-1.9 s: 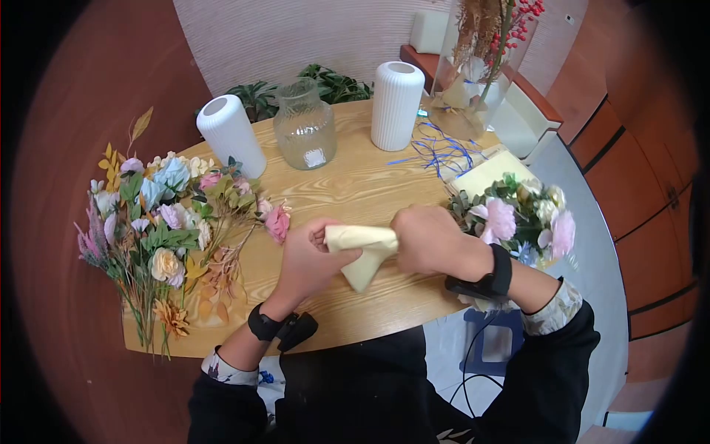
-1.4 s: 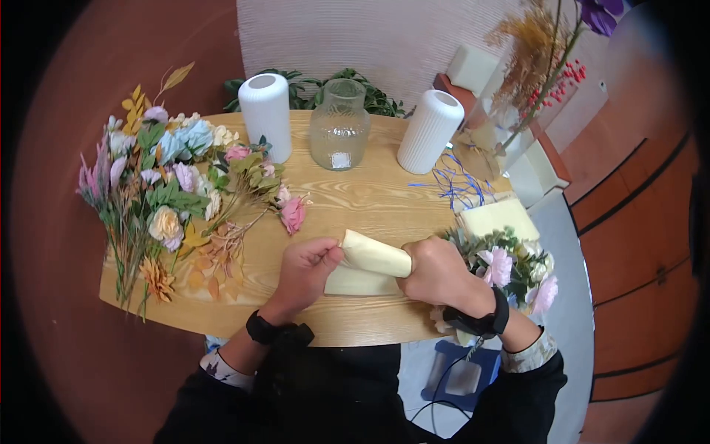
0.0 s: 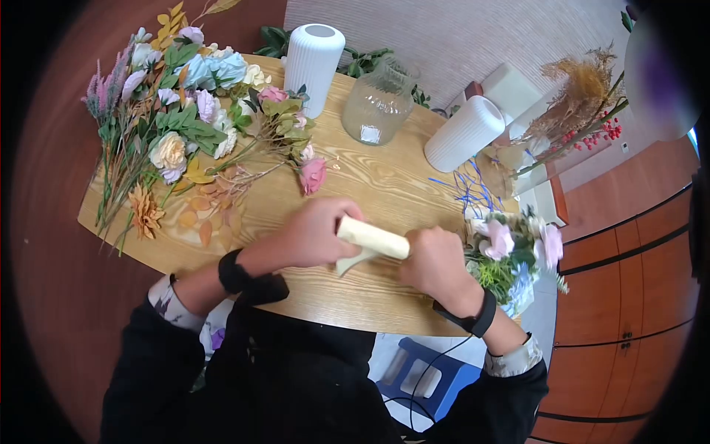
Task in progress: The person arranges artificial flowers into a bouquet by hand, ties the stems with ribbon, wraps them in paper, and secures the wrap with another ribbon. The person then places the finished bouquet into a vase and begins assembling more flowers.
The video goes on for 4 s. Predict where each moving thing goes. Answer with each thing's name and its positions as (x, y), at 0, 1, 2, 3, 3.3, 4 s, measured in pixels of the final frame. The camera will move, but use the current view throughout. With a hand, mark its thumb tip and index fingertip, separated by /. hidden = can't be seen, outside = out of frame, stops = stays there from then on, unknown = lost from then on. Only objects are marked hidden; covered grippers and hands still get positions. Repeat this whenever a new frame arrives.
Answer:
pink, blue and white flower bouquet: (497, 262) (482, 262) (471, 250) (477, 266) (475, 263) (482, 261)
pale yellow wrapping paper: (372, 241) (387, 247) (361, 256) (363, 261) (363, 262) (379, 261)
left hand: (355, 254)/(353, 238) (346, 243)/(365, 215) (338, 267)/(342, 263) (337, 260)/(339, 258) (332, 252)/(337, 248) (348, 262)/(357, 255)
right hand: (413, 260)/(413, 252) (402, 261)/(404, 256) (378, 258)/(378, 250) (391, 282)/(391, 276) (392, 283)/(391, 277) (396, 271)/(398, 264)

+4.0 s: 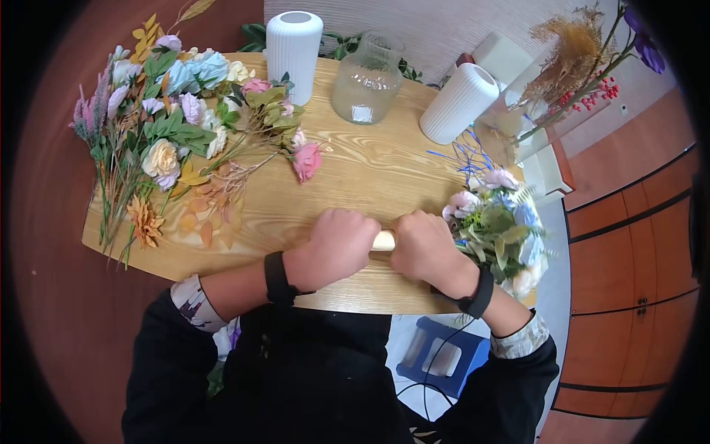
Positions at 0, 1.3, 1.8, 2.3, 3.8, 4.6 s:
pale yellow wrapping paper: (383, 241) (366, 234) (372, 247) (368, 244) (385, 246) (390, 246)
left hand: (351, 246)/(360, 237) (326, 241)/(320, 221) (347, 256)/(349, 248) (338, 242)/(338, 241) (352, 247)/(351, 242) (357, 245)/(354, 243)
right hand: (401, 250)/(404, 243) (405, 249)/(402, 244) (392, 253)/(395, 244) (391, 256)/(393, 249) (411, 253)/(417, 235) (420, 257)/(428, 253)

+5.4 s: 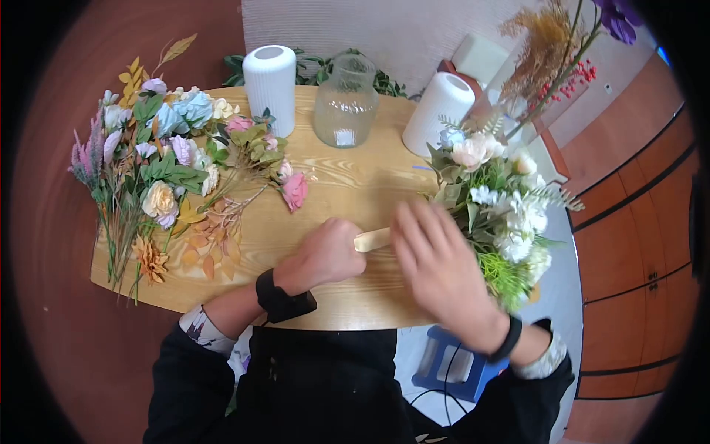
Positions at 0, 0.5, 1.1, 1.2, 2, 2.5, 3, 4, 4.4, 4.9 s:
pink, blue and white flower bouquet: (490, 211) (567, 176) (551, 142) (548, 138) (561, 151) (553, 141) (536, 129) (552, 143) (537, 137) (490, 122)
pale yellow wrapping paper: (373, 240) (428, 262) (402, 250) (402, 256) (402, 240) (401, 236) (412, 263) (402, 235) (397, 240) (388, 240)
left hand: (359, 252)/(354, 253) (397, 312)/(396, 292) (401, 266)/(392, 261) (401, 271)/(395, 266) (414, 251)/(408, 243) (410, 246)/(408, 237) (408, 277)/(415, 263) (414, 254)/(394, 242) (396, 256)/(389, 236) (384, 254)/(384, 243)
right hand: (410, 262)/(410, 242) (419, 273)/(414, 249) (411, 203)/(436, 223) (413, 202)/(443, 225) (410, 201)/(422, 225) (410, 189)/(426, 211) (410, 226)/(437, 233) (415, 188)/(438, 210) (403, 192)/(428, 212) (395, 203)/(403, 205)

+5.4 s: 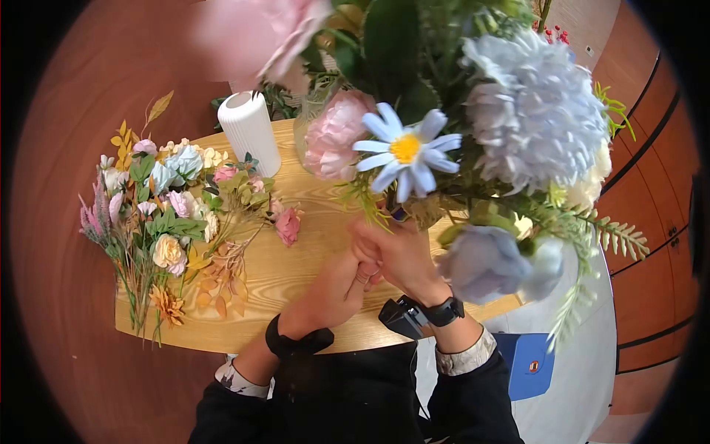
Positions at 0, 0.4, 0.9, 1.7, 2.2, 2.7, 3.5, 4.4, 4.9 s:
pink, blue and white flower bouquet: (444, 122) (423, 115) (416, 105) (305, 136) (303, 156) (328, 195) (323, 184) (329, 226) (346, 153)
pale yellow wrapping paper: (387, 224) (376, 217) (380, 225) (356, 286) (356, 266) (360, 289) (351, 278) (352, 282) (353, 285)
left hand: (375, 264)/(380, 266) (364, 253)/(376, 240) (370, 258)/(378, 250) (315, 232)/(326, 214) (328, 264)/(336, 245) (344, 298)/(360, 280) (333, 288)/(349, 270) (287, 311)/(295, 300) (365, 246)/(362, 251)
right hand: (361, 226)/(374, 239) (376, 242)/(383, 238) (382, 228)/(364, 221) (353, 244)/(334, 256) (339, 279)/(334, 254) (334, 294)/(330, 270) (338, 285)/(340, 252) (345, 299)/(340, 294) (364, 281)/(339, 286)

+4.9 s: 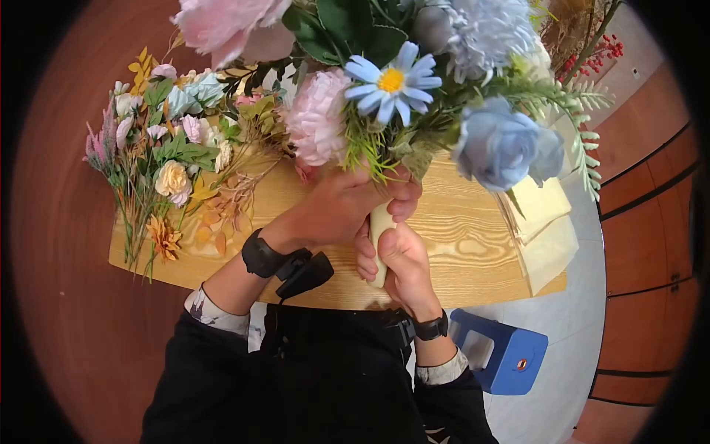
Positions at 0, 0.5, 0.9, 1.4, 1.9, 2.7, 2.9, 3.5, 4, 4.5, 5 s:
pink, blue and white flower bouquet: (399, 83) (398, 81) (421, 85) (424, 84) (473, 112) (450, 116) (448, 96) (439, 89) (478, 87) (450, 79) (447, 100)
pale yellow wrapping paper: (380, 233) (380, 226) (388, 228) (404, 216) (418, 222) (440, 231) (430, 231) (415, 236) (438, 215) (421, 207) (414, 214)
thin blue ribbon: hidden hidden hidden hidden hidden hidden hidden (442, 227) (406, 212) (445, 226) (437, 235)
left hand: (404, 189)/(399, 195) (402, 189)/(399, 193) (399, 211)/(417, 189) (408, 193)/(403, 185) (428, 212)/(421, 201) (353, 168)/(346, 161) (361, 133)/(352, 128) (385, 194)/(392, 176) (362, 217)/(363, 217) (383, 247)/(388, 240) (424, 266)/(447, 238)
right hand: (393, 231)/(361, 234) (395, 224)/(365, 226) (401, 221)/(373, 230) (414, 223)/(393, 217) (472, 241)/(469, 228) (444, 238)/(434, 242) (439, 237)/(405, 237) (430, 238)/(395, 220) (448, 219)/(414, 202) (424, 212)/(402, 200) (402, 229)/(387, 221)

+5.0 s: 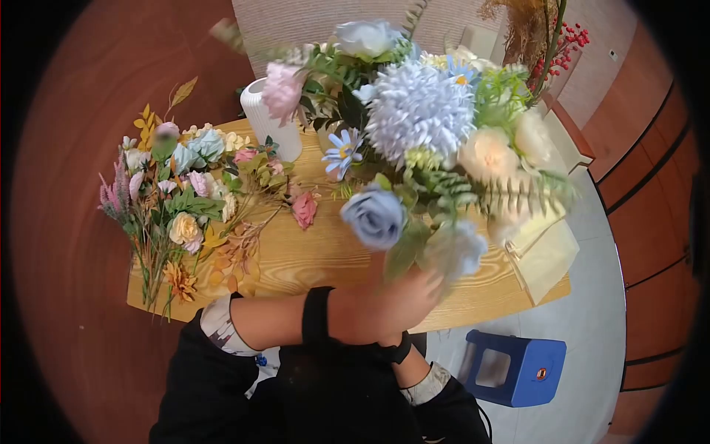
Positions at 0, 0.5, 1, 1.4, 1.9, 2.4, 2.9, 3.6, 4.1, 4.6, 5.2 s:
pink, blue and white flower bouquet: (410, 139) (405, 132) (361, 141) (360, 141) (318, 158) (373, 152) (425, 155) (364, 170) (348, 158) (388, 160) (400, 157)
pale yellow wrapping paper: (394, 246) (390, 253) (366, 273) (369, 267) (351, 276) (380, 260) (405, 259) (386, 271) (370, 279) (393, 268) (393, 261)
thin blue ribbon: (415, 262) (413, 269) (391, 281) (394, 277) (376, 284) (400, 272) (396, 266) (393, 278) (391, 287) (404, 279) (390, 272)
left hand: (413, 291)/(430, 263) (356, 241)/(359, 263) (385, 267)/(389, 266) (370, 218)/(393, 239) (368, 232)/(392, 238) (364, 247)/(376, 237) (350, 266)/(348, 271) (422, 303)/(432, 291) (389, 253)/(401, 262) (373, 250)/(377, 257) (378, 283)/(374, 300)
right hand: (384, 260)/(372, 254) (386, 261)/(373, 264) (376, 270)/(360, 252) (374, 272)/(353, 277) (363, 276)/(350, 262) (383, 265)/(367, 266) (403, 264)/(390, 264) (396, 275)/(384, 274) (383, 284)/(363, 280) (396, 274)/(377, 275) (395, 272)/(380, 276)

